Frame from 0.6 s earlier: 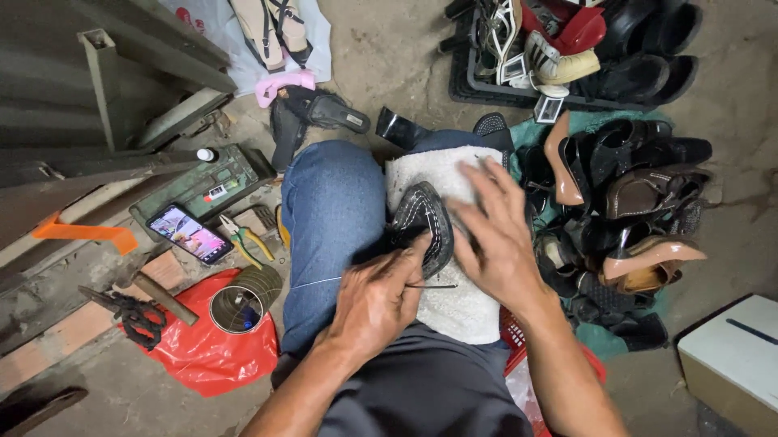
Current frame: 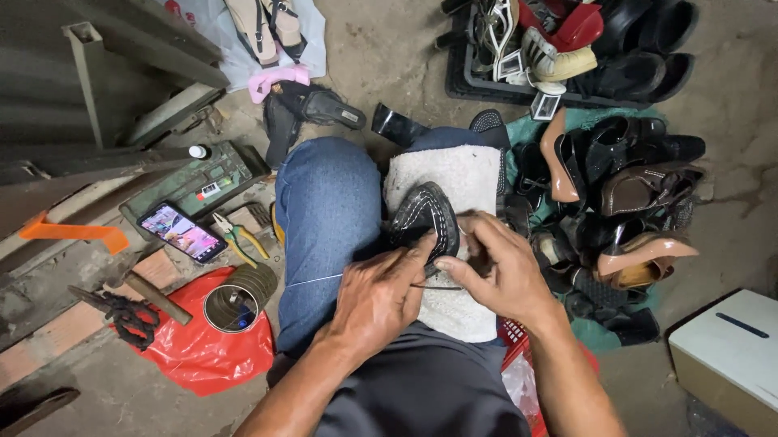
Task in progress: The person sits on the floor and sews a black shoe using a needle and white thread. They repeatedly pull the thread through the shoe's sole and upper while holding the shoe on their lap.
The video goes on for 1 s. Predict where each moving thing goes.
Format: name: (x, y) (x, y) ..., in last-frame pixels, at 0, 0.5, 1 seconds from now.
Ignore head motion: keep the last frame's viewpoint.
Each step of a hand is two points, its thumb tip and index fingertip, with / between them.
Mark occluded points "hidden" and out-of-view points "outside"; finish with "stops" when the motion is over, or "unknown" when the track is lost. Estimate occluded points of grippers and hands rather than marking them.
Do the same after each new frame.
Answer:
black shoe with white stitching: (422, 225) (444, 229) (446, 227)
sewing needle awl: (435, 288) (439, 240) hidden
white thread: (317, 279) (332, 269) (327, 278)
right hand: (441, 262)/(457, 237) (474, 244)/(485, 255) (473, 238)/(482, 247)

